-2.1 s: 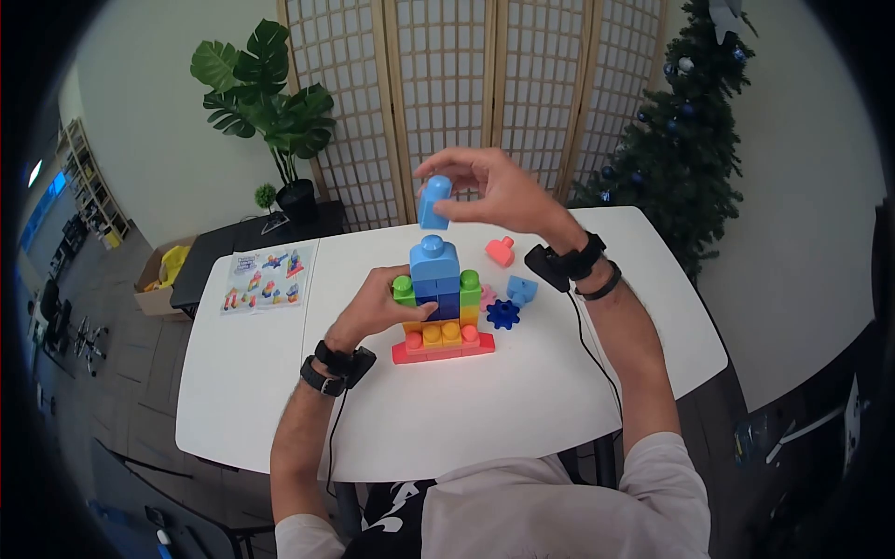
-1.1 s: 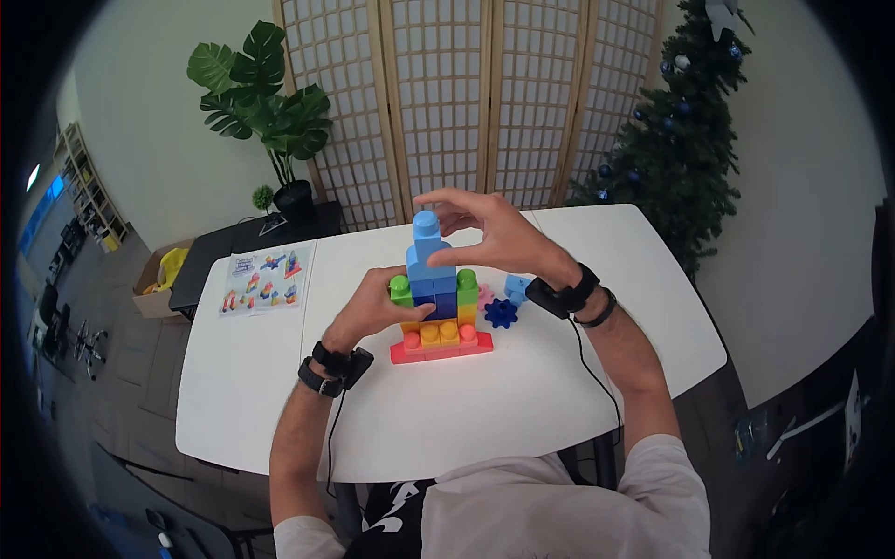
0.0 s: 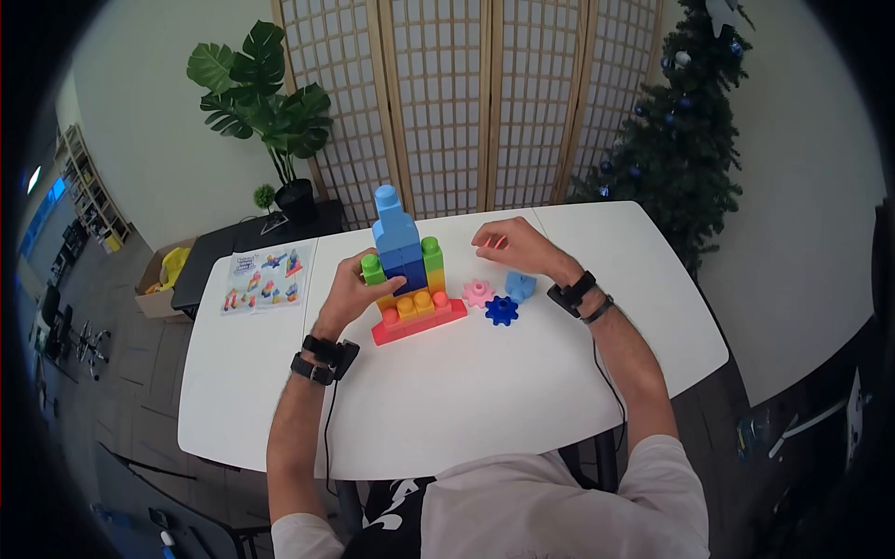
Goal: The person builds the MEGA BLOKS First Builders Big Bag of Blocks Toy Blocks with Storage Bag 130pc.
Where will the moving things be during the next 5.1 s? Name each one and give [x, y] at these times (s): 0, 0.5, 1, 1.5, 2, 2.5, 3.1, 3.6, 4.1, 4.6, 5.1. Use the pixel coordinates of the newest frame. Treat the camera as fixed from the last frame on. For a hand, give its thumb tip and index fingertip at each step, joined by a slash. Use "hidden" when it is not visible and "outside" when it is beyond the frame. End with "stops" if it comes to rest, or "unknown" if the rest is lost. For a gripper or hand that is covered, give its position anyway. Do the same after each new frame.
multicolored block tower with red base: [407, 274] [408, 276] [398, 254] stops
light blue single-stud block: [389, 203] [391, 203] [379, 181] stops
light blue axle block: [520, 286] [520, 286] [520, 286] [526, 294] [505, 274] [385, 282] [387, 283] stops
coral red axle block: [488, 253] [488, 253] [488, 253] [488, 253] [488, 253] [488, 253] [488, 253] [495, 250] [426, 260] [411, 268] [419, 266]
left hand: [403, 279]/[397, 261] [402, 341]/[399, 300] [394, 314]/[388, 276] stops
right hand: [480, 250]/[478, 244] [484, 284]/[477, 277] [522, 255]/[511, 250] [529, 285]/[516, 270] [511, 290]/[499, 263] [383, 296]/[385, 262] [390, 283]/[396, 258] [508, 246]/[498, 235] [438, 246]/[442, 237] [420, 256]/[421, 249] [483, 284]/[481, 279]

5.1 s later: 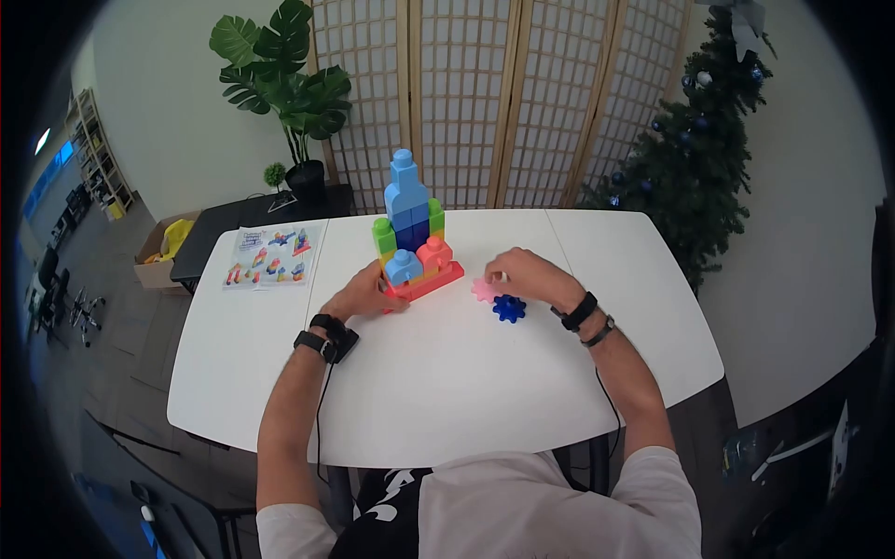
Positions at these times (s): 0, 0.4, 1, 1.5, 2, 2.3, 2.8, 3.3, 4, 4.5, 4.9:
dark blue gear: [509, 307] [462, 294] [426, 282] [425, 282] [425, 281] [424, 281] [426, 281] [425, 281] [425, 280] [429, 282] [419, 277]
pink gear: [484, 289] [484, 289] [484, 289] [484, 289] [480, 285] [484, 284] [458, 266] stops
left hand: [404, 304]/[399, 268] [410, 305]/[401, 270] [417, 307]/[409, 275] [418, 306]/[412, 280] [420, 310]/[413, 278] [419, 307]/[415, 278] [421, 310]/[416, 277] [420, 310]/[415, 276] [420, 309]/[414, 274] [422, 310]/[417, 278] [416, 305]/[413, 261]
right hand: [494, 279]/[492, 274] [471, 300]/[474, 286] [427, 294]/[437, 282] [427, 298]/[435, 291] [476, 274]/[481, 277] [486, 283]/[490, 277] [464, 277]/[468, 263] [463, 277]/[464, 264] [468, 276]/[461, 264] [454, 269]/[463, 262] [484, 245]/[487, 260]

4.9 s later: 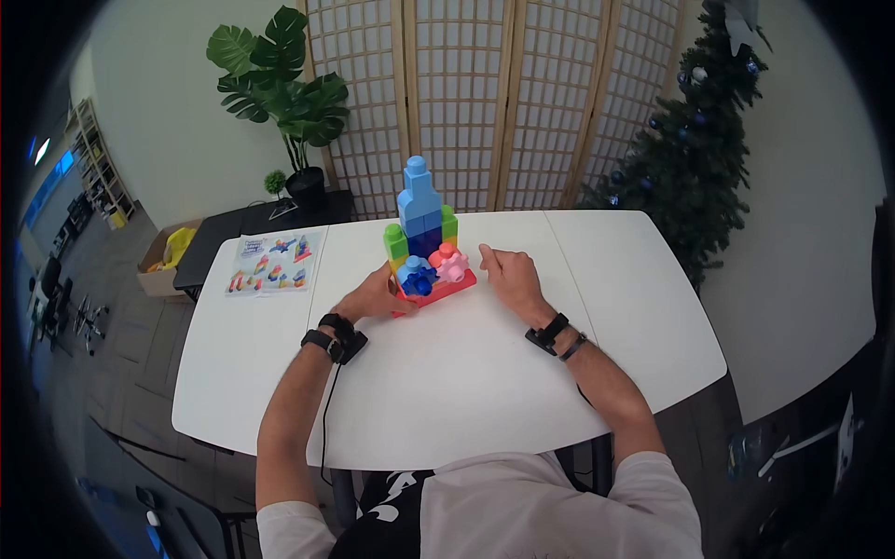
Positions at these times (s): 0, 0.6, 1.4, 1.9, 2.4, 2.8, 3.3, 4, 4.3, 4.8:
multicolored block tower with red base: [425, 243] [447, 248] stops
light blue single-stud block: [417, 172] [447, 174] stops
coral red axle block: [443, 254] [464, 264] stops
pink gear: [452, 267] [467, 279] stops
left hand: [416, 308]/[413, 264] [429, 306]/[434, 263] [435, 309]/[438, 268] [432, 311]/[436, 272] [435, 309]/[437, 269] [435, 308]/[435, 271] [386, 323]/[383, 287] [144, 351]/[128, 328] [142, 440]/[121, 436] [143, 446]/[140, 450]
right hand: [482, 247]/[485, 262] [470, 301]/[463, 257] [466, 305]/[458, 272] [467, 305]/[461, 274] [464, 304]/[461, 273] [463, 303]/[458, 271] [520, 305]/[512, 281] [588, 326]/[581, 304] stops

